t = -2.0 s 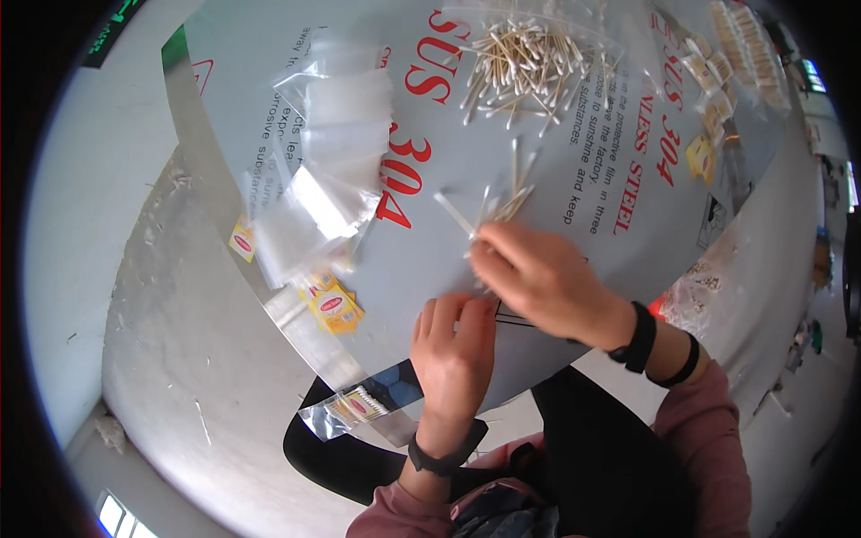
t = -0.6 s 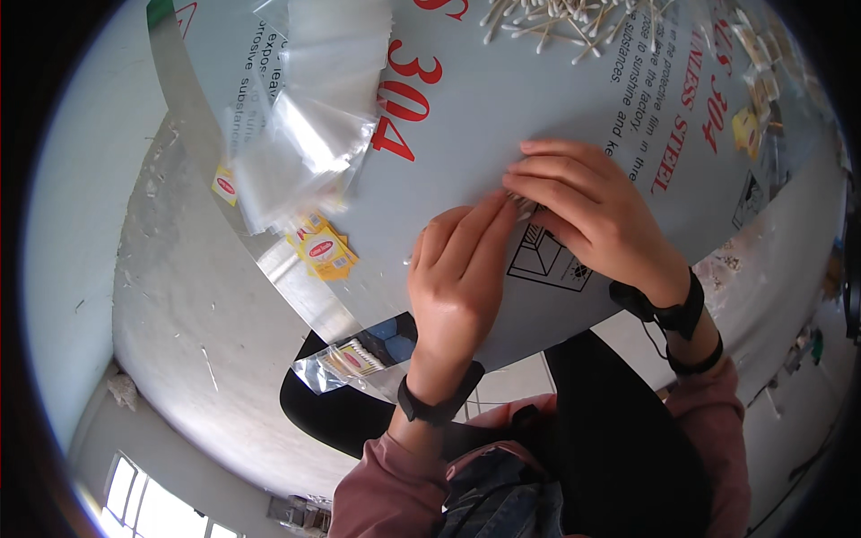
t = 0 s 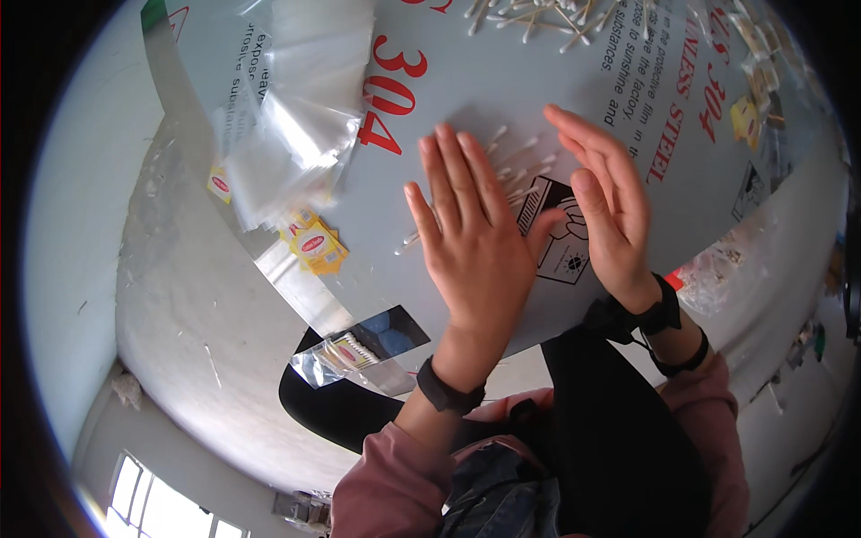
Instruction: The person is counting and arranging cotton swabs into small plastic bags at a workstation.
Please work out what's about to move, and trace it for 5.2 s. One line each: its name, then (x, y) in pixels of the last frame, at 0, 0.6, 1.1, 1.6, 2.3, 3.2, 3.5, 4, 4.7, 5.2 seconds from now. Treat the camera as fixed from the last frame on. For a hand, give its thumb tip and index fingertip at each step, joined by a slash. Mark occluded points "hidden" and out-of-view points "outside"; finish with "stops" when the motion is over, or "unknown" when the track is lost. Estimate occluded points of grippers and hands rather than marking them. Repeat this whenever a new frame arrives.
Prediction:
bunch of cotton swabs: (503, 186) (531, 205) (507, 212) (497, 206) (496, 197) (494, 224) (503, 216) (513, 193) (490, 205) (512, 203)
left hand: (566, 214)/(465, 144) (589, 230)/(492, 152) (380, 295)/(340, 232) (446, 243)/(382, 196) (478, 230)/(484, 217) (451, 286)/(382, 229) (529, 258)/(475, 195) (580, 236)/(481, 168) (443, 276)/(384, 183) (569, 250)/(478, 170)
right hand: (575, 173)/(564, 115) (603, 165)/(581, 109) (618, 133)/(557, 83) (571, 158)/(535, 105) (542, 192)/(521, 183) (542, 211)/(502, 185) (546, 231)/(520, 217) (593, 175)/(580, 135) (557, 180)/(502, 117) (637, 168)/(579, 108)

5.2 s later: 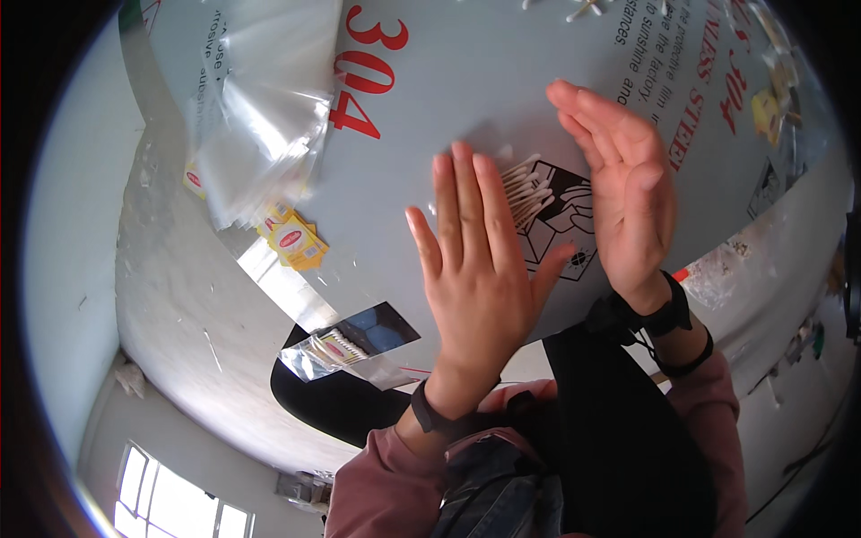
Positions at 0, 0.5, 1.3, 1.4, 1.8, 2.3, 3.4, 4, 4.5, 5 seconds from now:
bunch of cotton swabs: (509, 192) (499, 167) (452, 282) (446, 326) (433, 323) (455, 276) hidden hidden hidden (454, 275)
left hand: (572, 245)/(470, 155) (584, 215)/(475, 146) (486, 311)/(427, 256) (445, 341)/(378, 273) (392, 351)/(356, 269) (498, 310)/(434, 268) unknown
right hand: (656, 163)/(588, 87) (722, 223)/(684, 148) (661, 506)/(671, 470) (604, 403)/(580, 323) (477, 301)/(457, 240) (526, 257)/(498, 271) (515, 269)/(493, 285) (517, 261)/(490, 278) (511, 261)/(485, 274) (506, 258)/(476, 269)

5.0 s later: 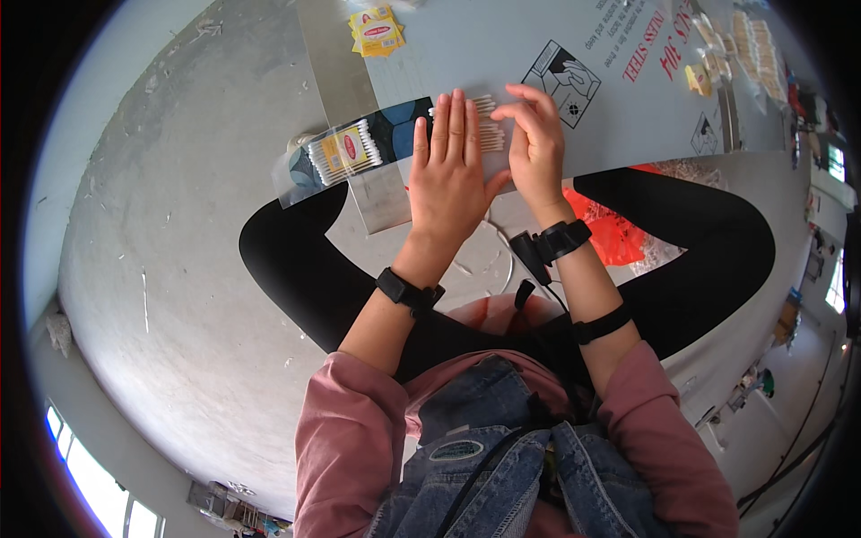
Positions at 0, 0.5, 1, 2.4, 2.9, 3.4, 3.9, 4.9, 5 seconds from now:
bunch of cotton swabs: (474, 125) (474, 125) (473, 125) (463, 120) (462, 120) (447, 123) (444, 123) (377, 140) (376, 139)
small clear bag with yellow label: (331, 160) (331, 160) (331, 160) (331, 160) (331, 160) (331, 160) (360, 146) (372, 144) (371, 144)
right hand: (518, 117)/(498, 113) (516, 116)/(498, 105) (504, 108)/(489, 91) (519, 88)/(487, 64) (578, 84)/(549, 62) (452, 74)/(460, 42) (465, 73)/(452, 39) (406, 89)/(378, 52) (405, 90)/(375, 54)

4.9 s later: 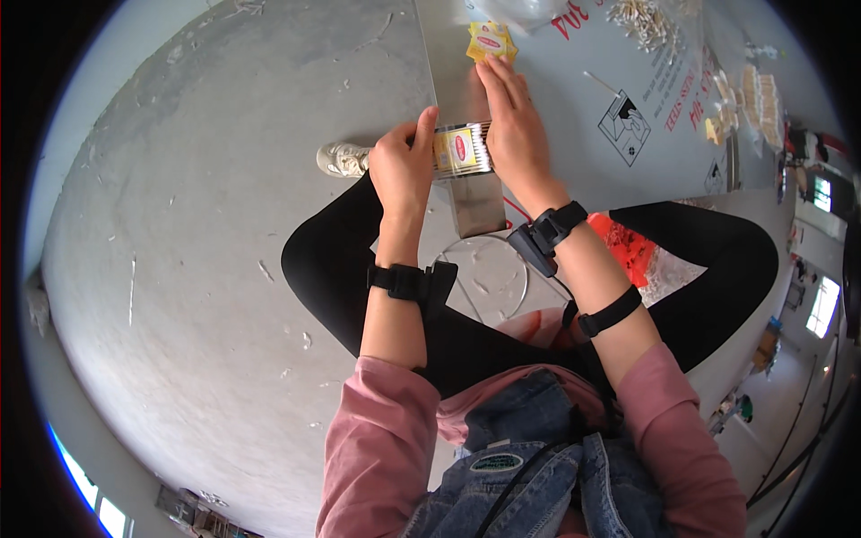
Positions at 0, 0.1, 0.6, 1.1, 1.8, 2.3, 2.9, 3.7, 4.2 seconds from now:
single cotton swab: (601, 83) (601, 83) (601, 83) (601, 83) (601, 83) (594, 86) (569, 123) hidden hidden
bunch of cotton swabs: hidden hidden hidden hidden hidden hidden (626, 25) (604, 72) (592, 90)
left hand: (435, 107)/(424, 136) (435, 107)/(423, 135) (439, 110)/(423, 138) (439, 110)/(424, 140) (431, 107)/(420, 138) (550, 130)/(559, 97) (563, 123)/(561, 110) (562, 113)/(562, 77) (562, 113)/(566, 92)
right hand: (497, 104)/(483, 64) (496, 106)/(481, 64) (500, 108)/(476, 66) (485, 108)/(460, 69) (485, 90)/(479, 58) (604, 102)/(607, 92) (638, 41)/(626, 17) (588, 96)/(579, 81) (615, 98)/(613, 70)

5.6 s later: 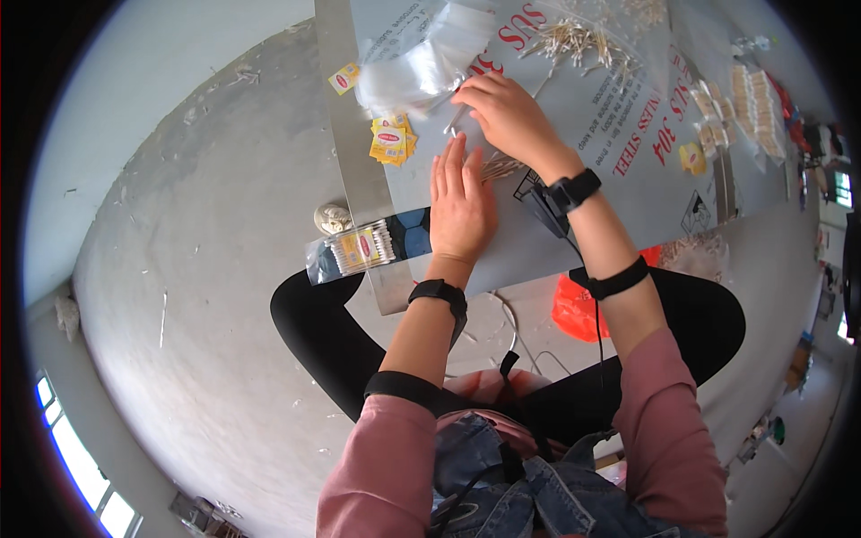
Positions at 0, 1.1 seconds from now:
left hand: (483, 181)/(477, 147) (477, 179)/(486, 162)
right hand: (479, 105)/(463, 100) (561, 151)/(559, 149)

